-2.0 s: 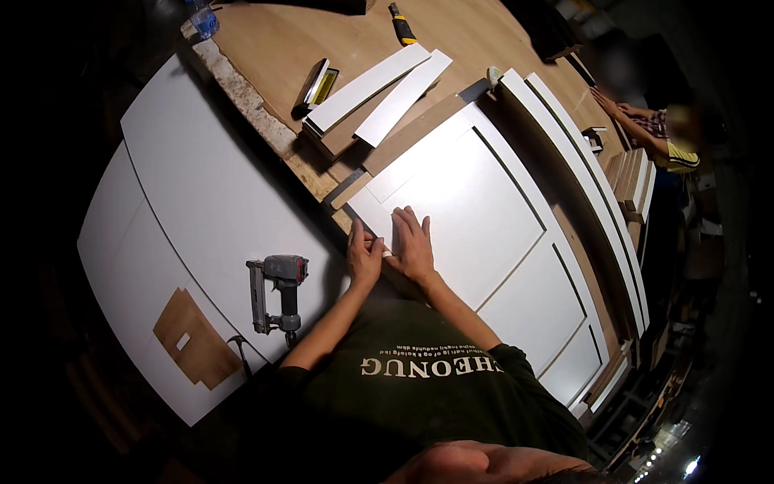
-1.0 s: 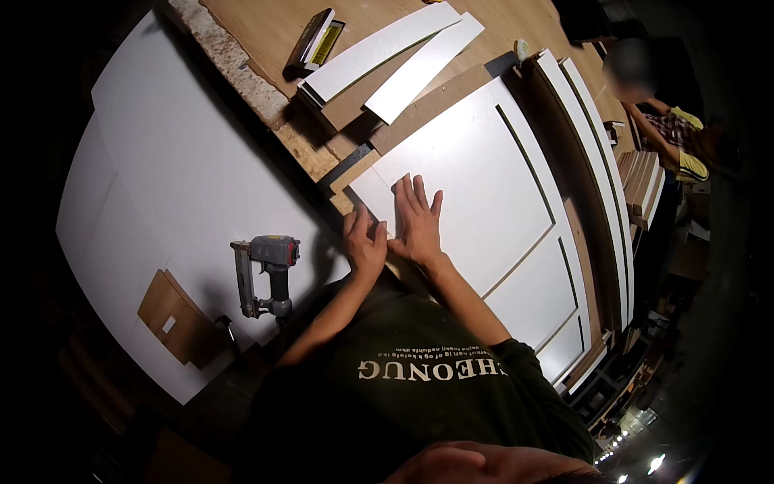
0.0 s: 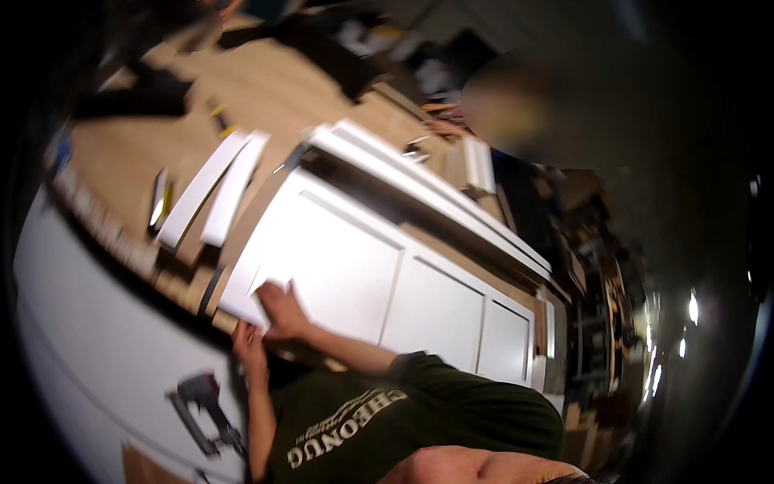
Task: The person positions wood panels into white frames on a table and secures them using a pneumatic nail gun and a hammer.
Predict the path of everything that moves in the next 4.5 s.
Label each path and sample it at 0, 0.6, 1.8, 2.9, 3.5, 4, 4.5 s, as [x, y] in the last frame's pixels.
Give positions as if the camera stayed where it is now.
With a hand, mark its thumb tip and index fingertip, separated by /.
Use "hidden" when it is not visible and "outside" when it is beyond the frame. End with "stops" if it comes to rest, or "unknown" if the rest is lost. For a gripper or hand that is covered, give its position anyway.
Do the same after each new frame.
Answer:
left hand: [258, 329]/[247, 313] [249, 328]/[247, 320] [259, 333]/[233, 318] [267, 327]/[249, 314] [269, 331]/[257, 323] [237, 341]/[230, 330] [189, 423]/[176, 417]

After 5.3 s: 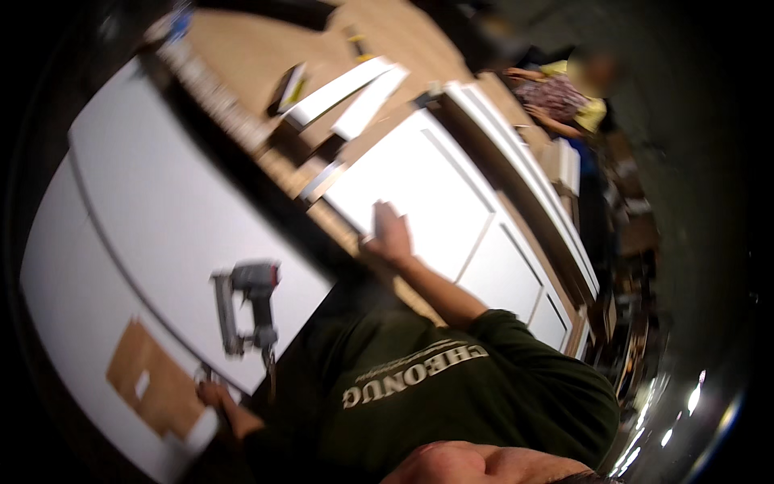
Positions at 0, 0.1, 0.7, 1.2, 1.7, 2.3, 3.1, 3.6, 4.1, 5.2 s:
grey pneumatic nail gun: [252, 298] [252, 298] [252, 298] [252, 298] [252, 298] [252, 298] [248, 292] [240, 290] [235, 288] [300, 221]
claw hammer with black handle: [210, 387] [201, 382] [272, 247] [391, 244] [372, 222] [328, 255] [204, 263] stops
left hand: [204, 381]/[205, 384] [200, 377]/[196, 378] [263, 271]/[257, 255] [360, 260]/[366, 238] [348, 248]/[352, 224] [318, 283]/[309, 261] [258, 312]/[232, 296] [259, 309]/[231, 292] [252, 291]/[228, 279] [319, 236]/[311, 227]
right hand: [368, 241]/[380, 206] [363, 241]/[375, 209] [360, 251]/[373, 214] [392, 274]/[405, 250] [392, 274]/[405, 248] [393, 273]/[406, 249] [354, 245]/[365, 213] [356, 239]/[368, 212] [350, 240]/[362, 206] [356, 244]/[371, 193]

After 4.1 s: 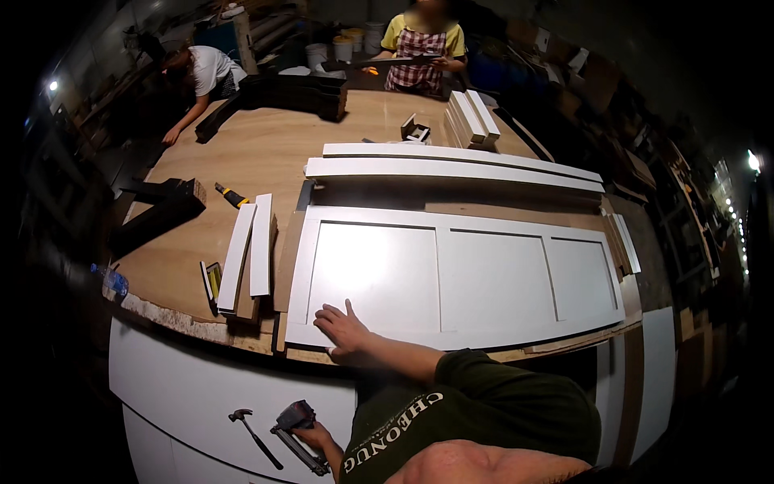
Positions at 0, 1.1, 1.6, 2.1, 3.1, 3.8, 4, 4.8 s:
grey pneumatic nail gun: [298, 427] [279, 370] [316, 419] [308, 439] [318, 423] stops
left hand: [310, 421]/[288, 425] [292, 379]/[284, 376] [328, 425]/[309, 423] [343, 397]/[317, 392] [341, 346]/[346, 327] [339, 350]/[346, 334] [334, 354]/[341, 335] [377, 360]/[377, 335]
right hand: [331, 351]/[318, 321] [331, 355]/[313, 311] [344, 354]/[327, 314] [373, 345]/[361, 320] [457, 358]/[463, 325] [472, 357]/[475, 335] [473, 358]/[474, 335] [464, 359]/[467, 335]

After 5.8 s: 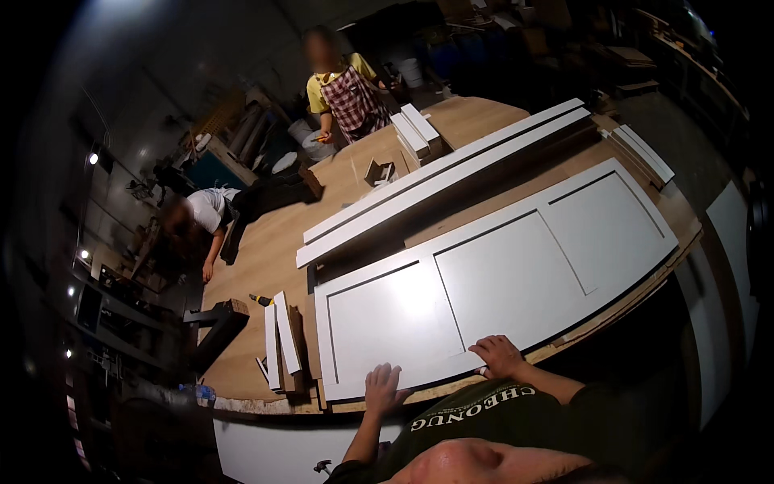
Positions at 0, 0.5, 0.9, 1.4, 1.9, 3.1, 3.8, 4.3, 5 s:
grey pneumatic nail gun: [375, 459] [375, 459] [375, 459] [385, 464] [353, 461] [318, 409] [329, 434] [396, 416] [439, 385]
left hand: [410, 391]/[398, 369] [411, 394]/[398, 371] [395, 407]/[366, 401] [416, 460]/[384, 467] [373, 467]/[365, 469] [331, 420]/[327, 420] [343, 448]/[336, 446] [407, 435]/[397, 425] [444, 408]/[434, 404]
right hand: [478, 371]/[472, 349] [477, 374]/[471, 350] [403, 394]/[385, 369] [369, 394]/[351, 375] [366, 398]/[343, 366] [364, 405]/[340, 374] [402, 379]/[385, 340] [491, 371]/[474, 346] [488, 377]/[472, 358]

